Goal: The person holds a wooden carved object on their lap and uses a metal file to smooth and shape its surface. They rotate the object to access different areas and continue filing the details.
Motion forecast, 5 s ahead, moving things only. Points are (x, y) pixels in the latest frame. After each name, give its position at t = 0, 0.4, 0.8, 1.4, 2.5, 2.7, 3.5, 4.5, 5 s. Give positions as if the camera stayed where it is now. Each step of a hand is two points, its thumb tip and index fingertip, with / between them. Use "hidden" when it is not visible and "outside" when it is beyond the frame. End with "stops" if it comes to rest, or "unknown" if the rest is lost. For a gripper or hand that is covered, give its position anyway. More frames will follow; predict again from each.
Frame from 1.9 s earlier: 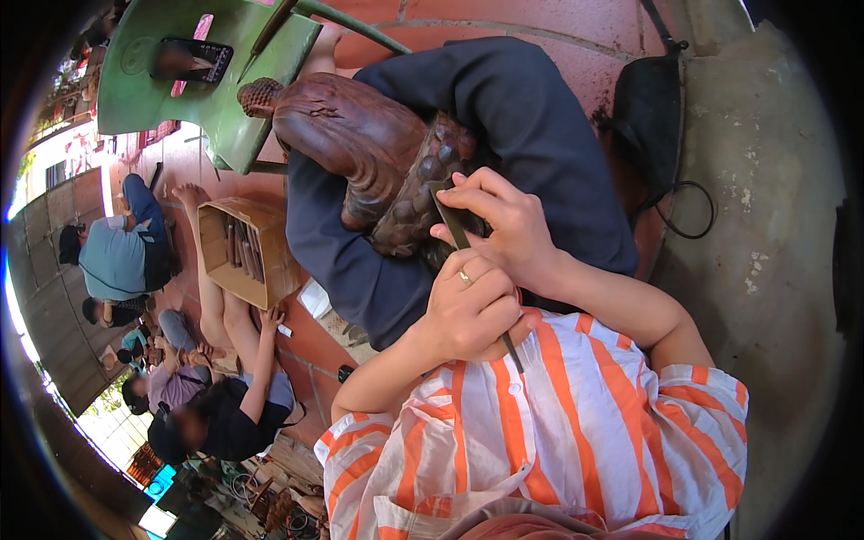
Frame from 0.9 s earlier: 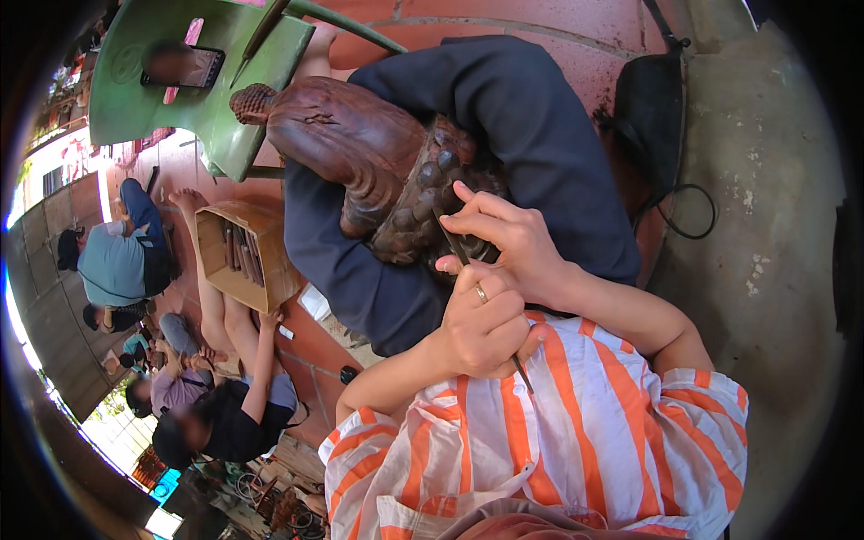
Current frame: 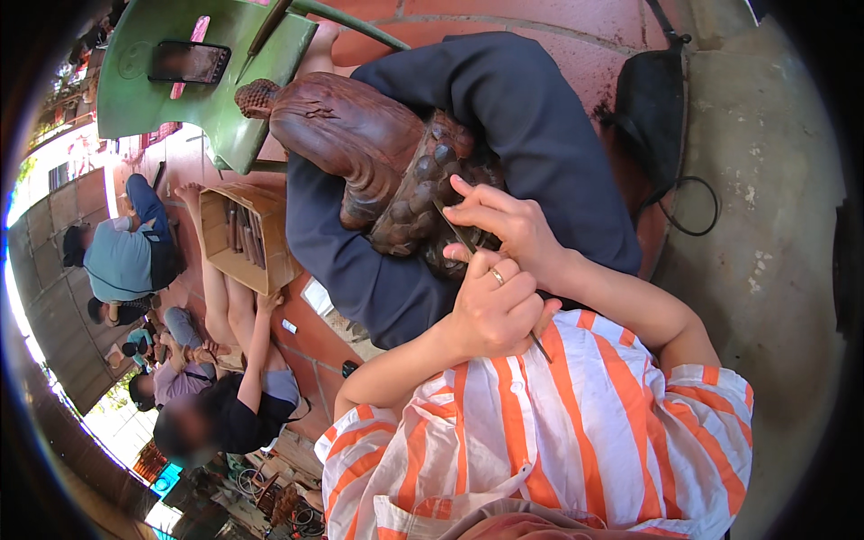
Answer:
flat metal file: (491, 279) (491, 282) (481, 297) (492, 278) (482, 244) (482, 233) (486, 244) (491, 246) (480, 246)
left hand: (542, 303)/(520, 309) (541, 306)/(518, 315) (528, 322)/(503, 325) (546, 298)/(523, 311) (471, 258)/(458, 205) (469, 249)/(455, 197) (470, 252)/(464, 208) (469, 251)/(466, 209) (458, 247)/(454, 203)
right hand: (452, 251)/(452, 212) (452, 253)/(452, 214) (445, 263)/(446, 225) (460, 251)/(453, 218) (486, 252)/(466, 218) (483, 240)/(467, 204) (490, 250)/(473, 214) (487, 252)/(473, 220) (481, 253)/(464, 215)

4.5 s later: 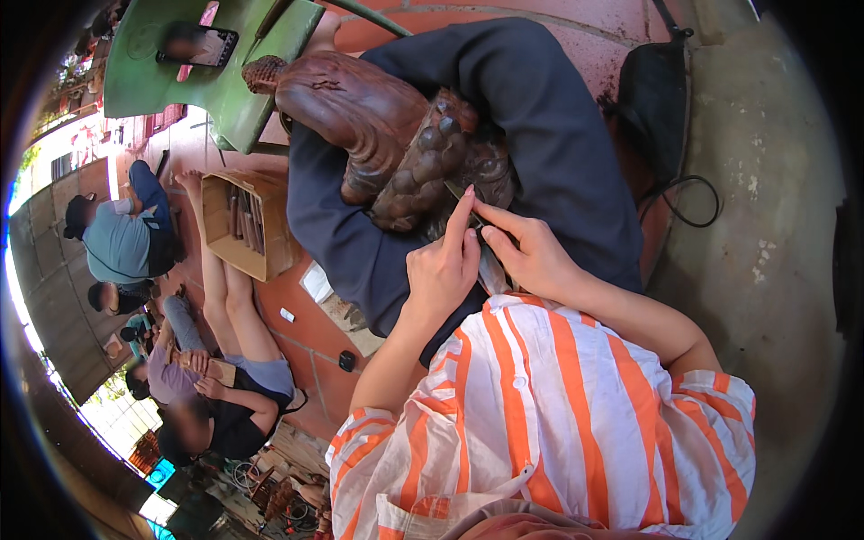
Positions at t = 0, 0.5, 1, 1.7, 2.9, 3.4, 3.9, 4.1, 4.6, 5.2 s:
flat metal file: (491, 227) (480, 225) (483, 229) (479, 217) (477, 232) (476, 230) (535, 225) (482, 247) (493, 258) (475, 257)
left hand: (469, 232)/(466, 188) (458, 227)/(454, 181) (462, 231)/(460, 186) (463, 226)/(458, 180) (458, 236)/(451, 186) (457, 243)/(447, 191) (488, 268)/(507, 276) (489, 256)/(522, 293) (514, 277)/(521, 304) (497, 273)/(504, 295)
right hand: (487, 232)/(473, 200) (481, 232)/(464, 193) (484, 229)/(468, 192) (483, 224)/(467, 189) (477, 229)/(462, 192) (476, 234)/(462, 195) (527, 186)/(491, 153) (485, 240)/(463, 223) (457, 233)/(451, 189) (451, 235)/(447, 194)

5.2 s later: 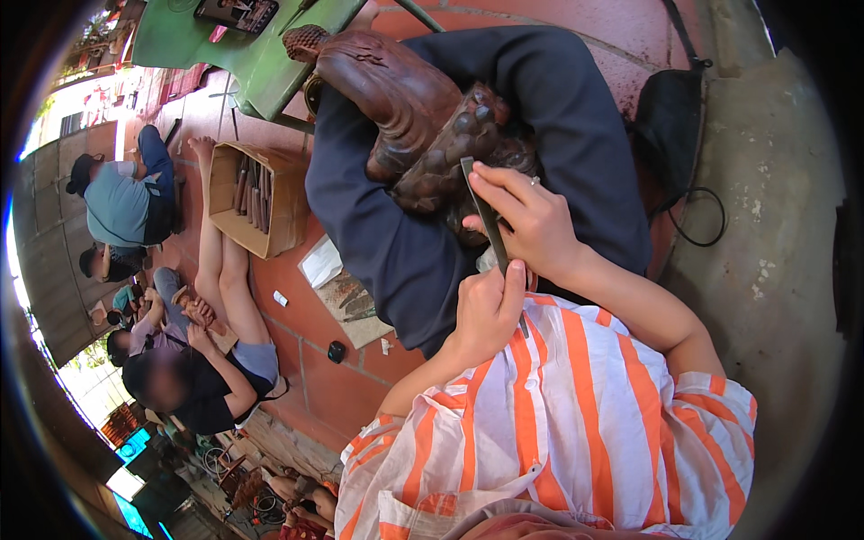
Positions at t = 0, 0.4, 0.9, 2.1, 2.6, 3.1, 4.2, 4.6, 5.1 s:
flat metal file: (495, 243) (497, 232) (490, 241) (485, 244) (483, 238) (478, 250) (476, 242) (490, 245) (496, 237)
left hand: (516, 261)/(518, 286) (520, 257)/(520, 285) (510, 261)/(508, 288) (506, 266)/(506, 291) (500, 262)/(502, 288) (494, 268)/(496, 298) (491, 262)/(495, 298) (514, 262)/(510, 287) (522, 258)/(513, 284)

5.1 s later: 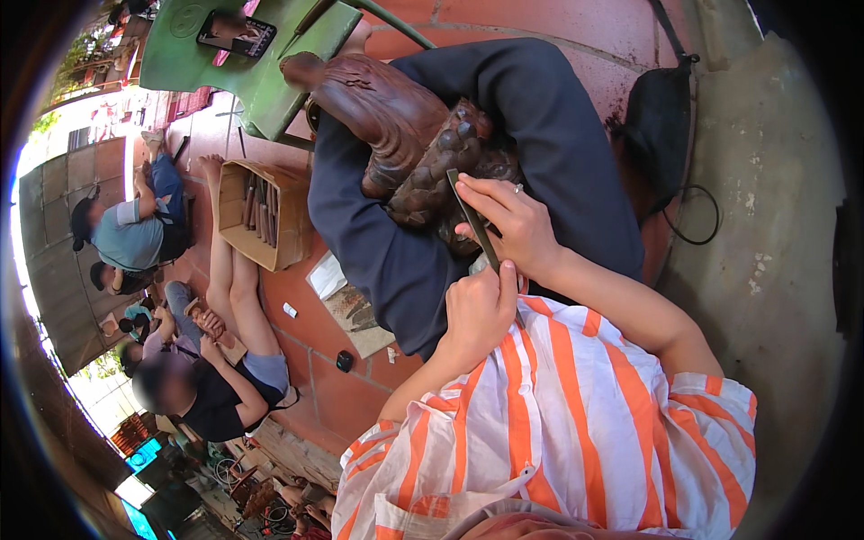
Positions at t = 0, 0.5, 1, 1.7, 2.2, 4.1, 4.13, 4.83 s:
left hand: (511, 266)/(505, 291) (511, 271)/(502, 294) (512, 280)/(510, 283) stops

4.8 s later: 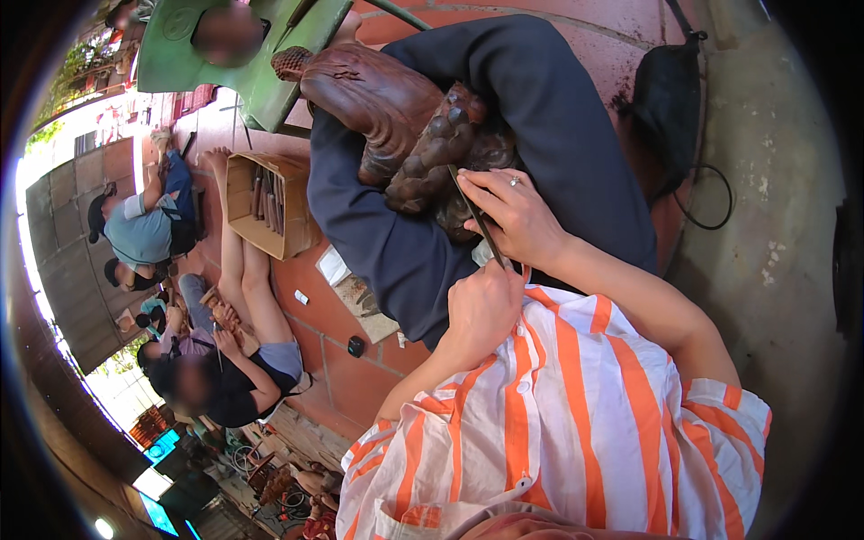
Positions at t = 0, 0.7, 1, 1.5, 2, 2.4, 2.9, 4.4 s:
flat metal file: (490, 242) (488, 238) (488, 232) (491, 241) (486, 232) (487, 233) (485, 228) (542, 131)
left hand: (511, 271)/(499, 283) (513, 272)/(501, 281) (515, 265)/(503, 276) (516, 272)/(503, 284) (514, 264)/(504, 275) (512, 266)/(501, 277) (512, 265)/(500, 276) (314, 130)/(308, 132)
right hand: (472, 223)/(458, 180) (471, 224)/(457, 179) (472, 215)/(457, 171) (476, 222)/(458, 184) (473, 216)/(457, 175) (471, 218)/(458, 175) (468, 215)/(457, 171) (468, 147)/(476, 143)

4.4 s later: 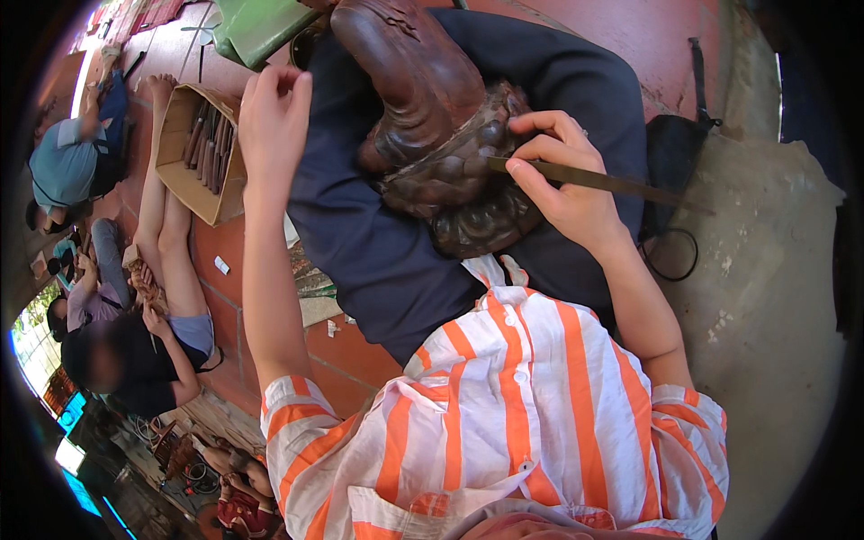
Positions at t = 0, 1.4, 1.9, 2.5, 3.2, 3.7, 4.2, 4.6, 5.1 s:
flat metal file: (598, 181) (599, 133) (603, 123) (598, 150) (588, 153) (595, 118) (614, 100) (609, 99) (594, 203)
left hand: (309, 76)/(298, 77) (358, 51)/(332, 35) (356, 52)/(333, 40) (357, 56)/(335, 48) (356, 75)/(311, 53) (354, 79)/(313, 52) (357, 76)/(310, 55) (357, 78)/(309, 64) (348, 153)/(325, 128)
right hand: (513, 166)/(519, 163) (514, 157)/(515, 152) (520, 150)/(517, 147) (519, 162)/(513, 157) (512, 164)/(511, 161) (519, 154)/(511, 149) (564, 84)/(539, 83) (571, 79)/(552, 82) (534, 183)/(530, 185)

